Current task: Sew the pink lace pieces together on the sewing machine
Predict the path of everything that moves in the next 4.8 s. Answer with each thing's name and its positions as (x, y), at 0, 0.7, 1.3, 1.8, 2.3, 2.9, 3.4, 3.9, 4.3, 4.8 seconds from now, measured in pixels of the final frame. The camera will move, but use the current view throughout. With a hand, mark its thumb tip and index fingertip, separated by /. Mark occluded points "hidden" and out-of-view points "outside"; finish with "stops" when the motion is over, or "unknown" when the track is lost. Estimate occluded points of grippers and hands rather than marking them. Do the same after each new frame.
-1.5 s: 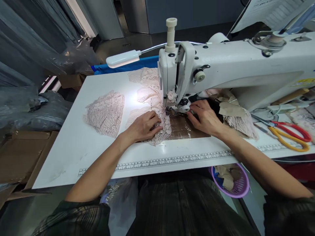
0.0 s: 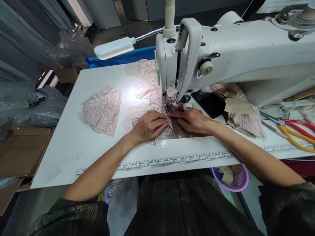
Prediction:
pink lace piece: (149, 122) (150, 120) (150, 120) (147, 119) (146, 116) (147, 116) (148, 115) (147, 116) (147, 112) (145, 110)
left hand: (167, 125)/(168, 125) (168, 131)/(167, 132) (168, 137)/(168, 134) (167, 138)/(169, 133) (167, 132)/(169, 127) (167, 129)/(168, 126) (164, 129)/(168, 127) (167, 131)/(169, 127) (167, 130)/(168, 124) (165, 127)/(167, 120)
right hand: (178, 119)/(168, 115) (179, 121)/(168, 120) (179, 122)/(168, 120) (177, 125)/(167, 125) (176, 122)/(167, 117) (183, 117)/(174, 113) (179, 121)/(168, 118) (178, 124)/(167, 122) (176, 122)/(167, 117) (176, 121)/(168, 114)

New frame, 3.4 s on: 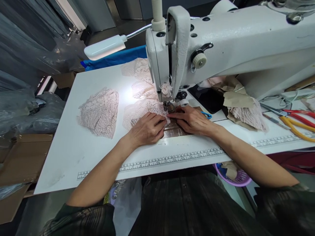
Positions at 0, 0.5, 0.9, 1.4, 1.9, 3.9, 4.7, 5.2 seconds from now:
pink lace piece: (146, 115) (145, 116) (144, 112) (143, 110) (141, 109) hidden (138, 95) (138, 95)
pink lace piece: (99, 112) (99, 112) (99, 112) (99, 112) (99, 112) (99, 112) (100, 115) (133, 136)
left hand: (163, 128)/(167, 125) (166, 130)/(167, 126) (165, 129)/(167, 122) (164, 126)/(165, 118) (163, 122)/(165, 113) unknown
right hand: (178, 119)/(167, 116) (176, 122)/(165, 120) (175, 120)/(166, 116) (175, 119)/(166, 113) (175, 118)/(168, 112) (179, 116)/(175, 111) stops

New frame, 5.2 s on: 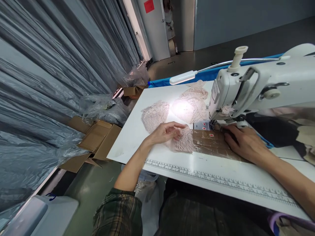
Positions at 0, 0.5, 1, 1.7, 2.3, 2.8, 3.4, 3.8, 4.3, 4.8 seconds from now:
pink lace piece: (179, 139) (180, 137) (211, 153) (217, 183) (196, 150) (200, 148) (189, 140) (201, 142) (199, 137) (198, 139)
left hand: (179, 129)/(183, 128) (177, 126)/(176, 128) (211, 149)/(214, 151) (201, 145)/(197, 142) (206, 136)/(209, 136) (210, 133)/(211, 135) (206, 126)/(199, 126) (208, 137)/(201, 132) (215, 156)/(210, 152) (212, 157)/(210, 158)
right hand: (227, 135)/(223, 128) (226, 134)/(224, 127) (222, 149)/(211, 136) (228, 167)/(233, 166) (228, 132)/(225, 131) (213, 143)/(209, 140) (200, 139)/(204, 140) (229, 139)/(225, 138) (219, 139)/(209, 132) (217, 142)/(208, 134)

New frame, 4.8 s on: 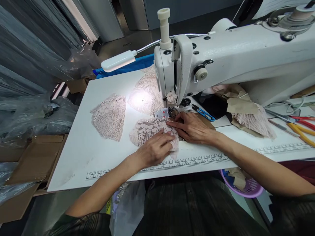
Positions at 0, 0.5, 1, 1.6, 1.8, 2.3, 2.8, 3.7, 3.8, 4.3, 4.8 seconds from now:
pink lace piece: (155, 136) (152, 133) (152, 131) (152, 130) (153, 130) (154, 129) (153, 133) (153, 133) (153, 133) (152, 129) (152, 128)
left hand: (172, 148)/(171, 149) (171, 144)/(169, 143) (164, 133)/(164, 134) (167, 141)/(167, 141) (167, 141)/(169, 140) (166, 141)/(170, 140) (170, 136)/(167, 122) (170, 133)/(167, 122) (170, 133)/(167, 122) (169, 132)/(168, 119) (168, 131)/(169, 119)
right hand: (175, 130)/(167, 124) (181, 131)/(170, 125) (177, 138)/(169, 136) (180, 127)/(168, 122) (178, 127)/(168, 122) (179, 132)/(168, 131) stops

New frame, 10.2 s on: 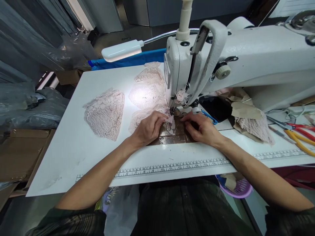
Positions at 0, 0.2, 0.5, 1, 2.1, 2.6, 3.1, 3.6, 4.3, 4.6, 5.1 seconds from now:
left hand: (165, 123)/(166, 123) (163, 118)/(163, 117) (168, 133)/(172, 130) (169, 133)/(172, 132) (171, 135)/(172, 134) (171, 136)/(173, 135) (173, 137)/(173, 136) (173, 139)/(172, 137) (172, 138)/(172, 132) (172, 136)/(172, 128) (171, 129)/(172, 127)
right hand: (186, 125)/(179, 123) (181, 134)/(170, 130) (183, 137)/(172, 136) (184, 137)/(173, 137) (185, 138)/(173, 138) (184, 128)/(171, 123) (184, 128)/(172, 123) (183, 130)/(172, 127) (181, 127)/(172, 122) (179, 125)/(172, 118) (190, 119)/(185, 116)

